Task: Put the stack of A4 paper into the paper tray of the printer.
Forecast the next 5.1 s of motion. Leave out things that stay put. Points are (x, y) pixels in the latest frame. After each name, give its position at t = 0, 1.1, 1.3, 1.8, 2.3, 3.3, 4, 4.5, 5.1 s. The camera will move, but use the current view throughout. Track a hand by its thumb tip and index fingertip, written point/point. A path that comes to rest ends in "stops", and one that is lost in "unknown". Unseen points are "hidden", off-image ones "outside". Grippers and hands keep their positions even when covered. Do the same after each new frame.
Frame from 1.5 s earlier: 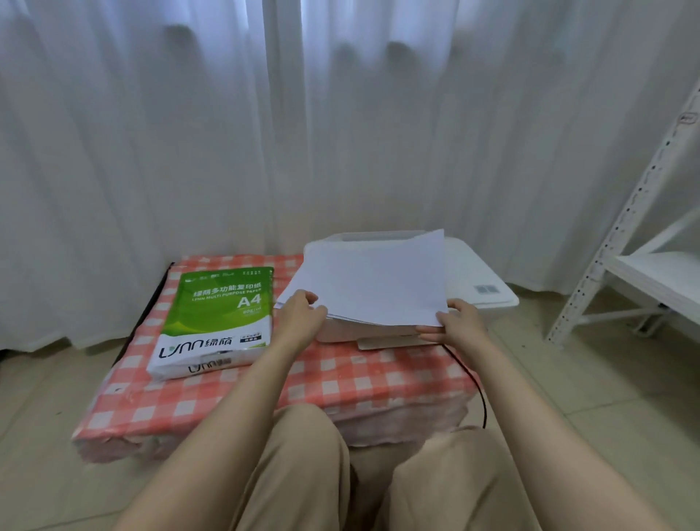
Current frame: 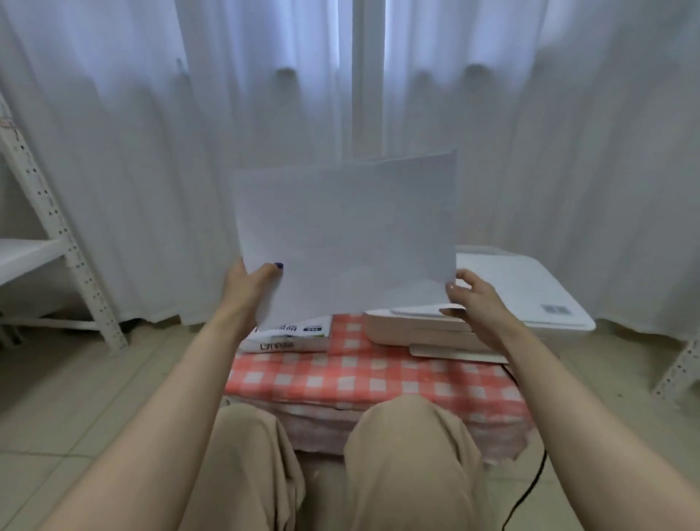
stack of white A4 paper: (348, 239) (424, 236) (433, 240) (450, 246) (456, 245) (446, 246) (442, 259) (442, 288) (442, 301)
left hand: (287, 266)/(283, 255) (367, 259)/(359, 250) (381, 257)/(371, 247) (403, 244)/(390, 240) (407, 244)/(403, 237) (399, 261)/(393, 251) (403, 255)/(393, 253) (398, 286)/(377, 281) (399, 252)/(398, 249)
right hand: (444, 290)/(437, 281) (495, 261)/(494, 251) (497, 264)/(498, 251) (501, 256)/(506, 244) (500, 260)/(505, 258) (486, 277)/(492, 271) (495, 277)/(496, 274) (501, 297)/(510, 293) (481, 273)/(484, 271)

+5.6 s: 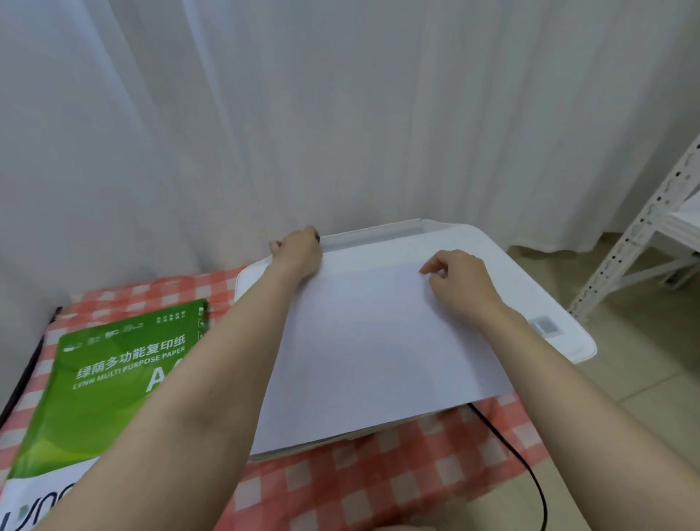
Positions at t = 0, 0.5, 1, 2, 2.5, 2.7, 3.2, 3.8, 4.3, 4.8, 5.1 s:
stack of white A4 paper: (374, 348) (370, 351) (368, 351) (367, 351) (373, 340) (374, 344) (392, 387) (411, 320) (350, 229) (372, 215) (375, 204)
white printer paper tray: (366, 232) (366, 214) (365, 201) (353, 198) stops
left hand: (303, 242)/(315, 238) (309, 202)/(313, 205) (289, 181)/(309, 174) (279, 203)/(296, 193) (280, 279)/(275, 265) (281, 301)/(268, 293) (278, 343)/(264, 363) (317, 325)/(323, 324) (290, 261)/(297, 268) (309, 269)/(312, 261) (309, 249)/(310, 241)
right hand: (443, 273)/(423, 272) (442, 272)/(423, 275) (444, 272)/(425, 273) (443, 272)/(424, 273) (506, 311)/(492, 300) (541, 331)/(559, 324) (472, 368)/(481, 371) (476, 273)/(472, 247) (413, 193)/(411, 180) (437, 266)/(435, 255) (444, 248)/(446, 267)

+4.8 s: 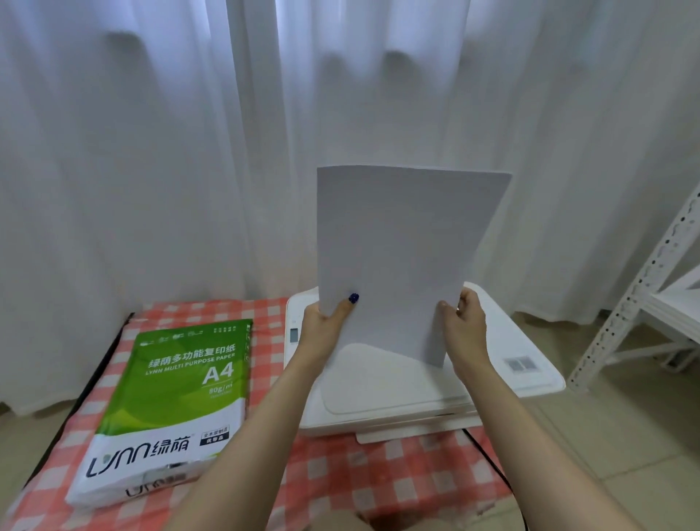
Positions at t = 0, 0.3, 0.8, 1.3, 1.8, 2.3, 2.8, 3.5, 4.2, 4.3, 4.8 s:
stack of white A4 paper: (399, 263) (402, 256) (386, 251) (397, 228) (398, 243) (392, 206) (390, 179) (384, 225) stops
left hand: (354, 293)/(355, 289) (353, 281)/(353, 277) (333, 275)/(339, 273) (338, 253)/(337, 246) (322, 220)/(328, 218) (340, 214)/(342, 219) (344, 197)/(347, 203) (335, 227)/(342, 230) (340, 232)/(337, 231) (338, 236)/(336, 235) (338, 239)/(338, 239)
right hand: (442, 304)/(441, 295) (448, 292)/(448, 305) (443, 264)/(445, 259) (449, 262)/(442, 261) (458, 236)/(468, 231) (441, 214)/(437, 219) (431, 208)/(424, 210) (429, 225)/(423, 230) (429, 238)/(428, 239) stops

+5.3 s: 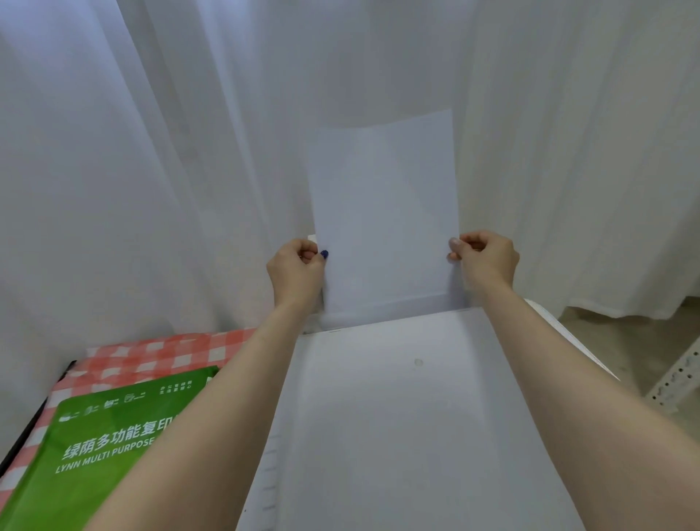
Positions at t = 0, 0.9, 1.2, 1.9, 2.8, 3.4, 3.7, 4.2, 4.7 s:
stack of white A4 paper: (386, 219) (389, 231) (386, 236) (389, 246) (388, 255) stops
left hand: (319, 251)/(319, 250) (325, 270)/(326, 269) (324, 264)/(322, 272) (322, 266)/(320, 267) (317, 258)/(316, 261) (333, 208)/(327, 194) (335, 214)/(315, 203) (332, 214)/(332, 189) (327, 241)/(315, 226)
right hand: (458, 238)/(456, 239) (459, 251)/(459, 250) (459, 258)/(458, 260) (460, 269)/(463, 276) (463, 261)/(462, 265) (437, 213)/(456, 193) (453, 218)/(450, 239) (449, 227)/(447, 222) (460, 256)/(452, 264)

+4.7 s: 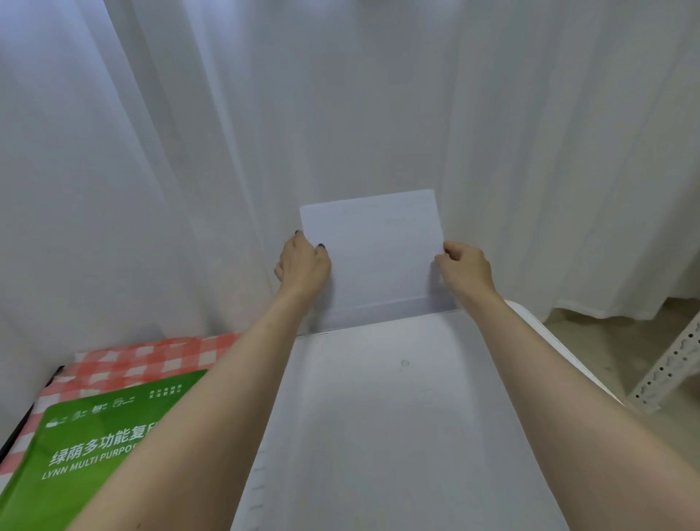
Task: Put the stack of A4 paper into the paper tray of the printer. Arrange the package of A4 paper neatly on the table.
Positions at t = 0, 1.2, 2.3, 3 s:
green and white A4 paper package: (93, 449) (93, 449) (93, 449) (115, 495)
left hand: (316, 245)/(304, 231) (278, 331)/(263, 319) outside outside
right hand: (445, 260)/(438, 267) (449, 314)/(445, 307) (290, 525)/(265, 489) outside

